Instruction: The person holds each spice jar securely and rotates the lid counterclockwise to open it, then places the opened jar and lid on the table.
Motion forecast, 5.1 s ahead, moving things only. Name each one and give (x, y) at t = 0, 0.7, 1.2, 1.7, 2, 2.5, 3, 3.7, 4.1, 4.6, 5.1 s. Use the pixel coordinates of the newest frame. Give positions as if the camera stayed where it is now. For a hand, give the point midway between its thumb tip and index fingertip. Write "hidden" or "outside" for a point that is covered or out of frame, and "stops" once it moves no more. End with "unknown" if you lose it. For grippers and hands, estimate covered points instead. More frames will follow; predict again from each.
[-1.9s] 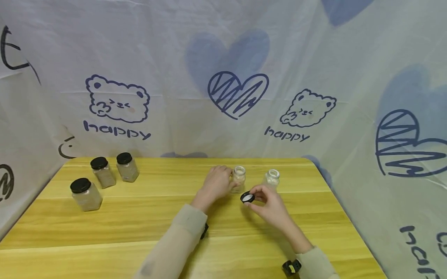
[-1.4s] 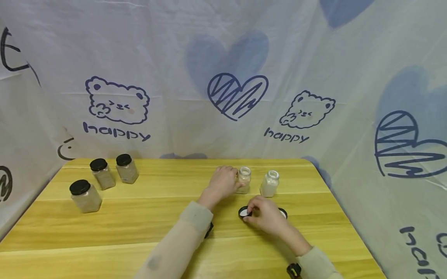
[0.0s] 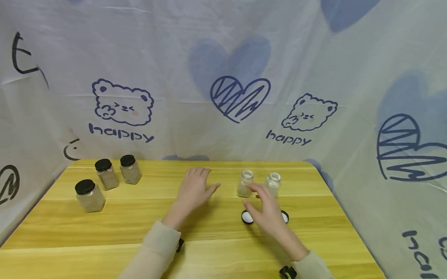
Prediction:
glass jar of brown spice: (92, 198) (92, 198) (92, 198) (92, 198) (91, 199) (95, 199) (111, 199) (135, 198) (156, 195) (184, 193) (209, 194)
black lid with white liner: (85, 186) (85, 186) (85, 186) (85, 186) (84, 186) (88, 186) (105, 187) (132, 185) (154, 181) (184, 179) (209, 180)
left hand: (214, 175) (153, 171) (100, 176) (86, 185) (91, 189) (94, 190) (111, 191) (134, 188) (154, 185) (181, 184) (205, 184)
right hand: (242, 190) (211, 172) (182, 170) (156, 176) (143, 178) (130, 176) (120, 177) (132, 180) (154, 177) (182, 175) (206, 176)

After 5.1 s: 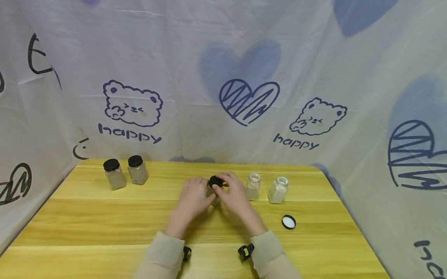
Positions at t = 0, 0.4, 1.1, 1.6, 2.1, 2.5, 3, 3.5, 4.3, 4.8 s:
glass jar of brown spice: (216, 196) (225, 196) stops
black lid with white liner: (216, 182) (225, 182) stops
left hand: (211, 187) (221, 186) stops
right hand: (213, 178) (222, 178) stops

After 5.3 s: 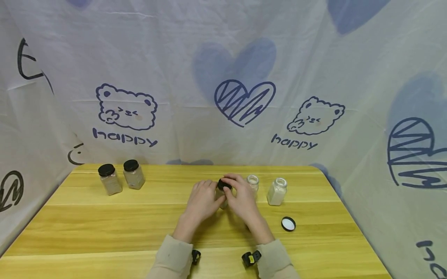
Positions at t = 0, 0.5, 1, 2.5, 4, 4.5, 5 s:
black lid with white liner: (224, 184) (225, 184) (225, 185) (224, 185) (228, 181) (239, 184) (248, 195)
right hand: (221, 181) (221, 179) (221, 181) (218, 181) (222, 176) (232, 179) (242, 191)

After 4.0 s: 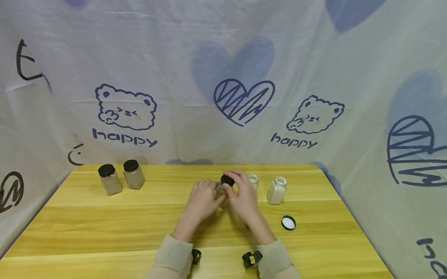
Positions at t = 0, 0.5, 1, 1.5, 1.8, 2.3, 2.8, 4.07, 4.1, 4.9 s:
black lid with white liner: (228, 181) (239, 183) (248, 194) (241, 211) (235, 219) (231, 225) stops
left hand: (222, 188) (223, 187) (223, 188) (223, 187) (223, 186) (223, 186) (223, 185) (179, 174) (176, 173) (134, 170)
right hand: (222, 176) (232, 179) (241, 190) (235, 207) (229, 216) (227, 220) (227, 220) (228, 188) (228, 187) (201, 169)

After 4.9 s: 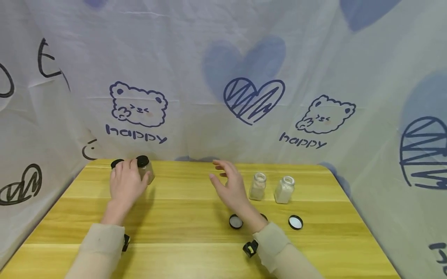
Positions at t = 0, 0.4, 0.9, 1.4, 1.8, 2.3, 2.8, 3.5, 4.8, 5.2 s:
glass jar of brown spice: (147, 172) (147, 172) (153, 174) (168, 177) (178, 181) (185, 189) (196, 197) (208, 203) stops
black lid: (142, 161) (142, 161) (149, 162) (166, 165) (177, 168) (184, 175) (196, 183) (209, 189) stops
left hand: (145, 165) (143, 164) (149, 165) (164, 167) (174, 171) (182, 179) (193, 188) (207, 195) stops
right hand: (210, 166) (194, 161) (180, 159) (173, 161) (177, 164) (184, 171) (195, 179) (208, 185) stops

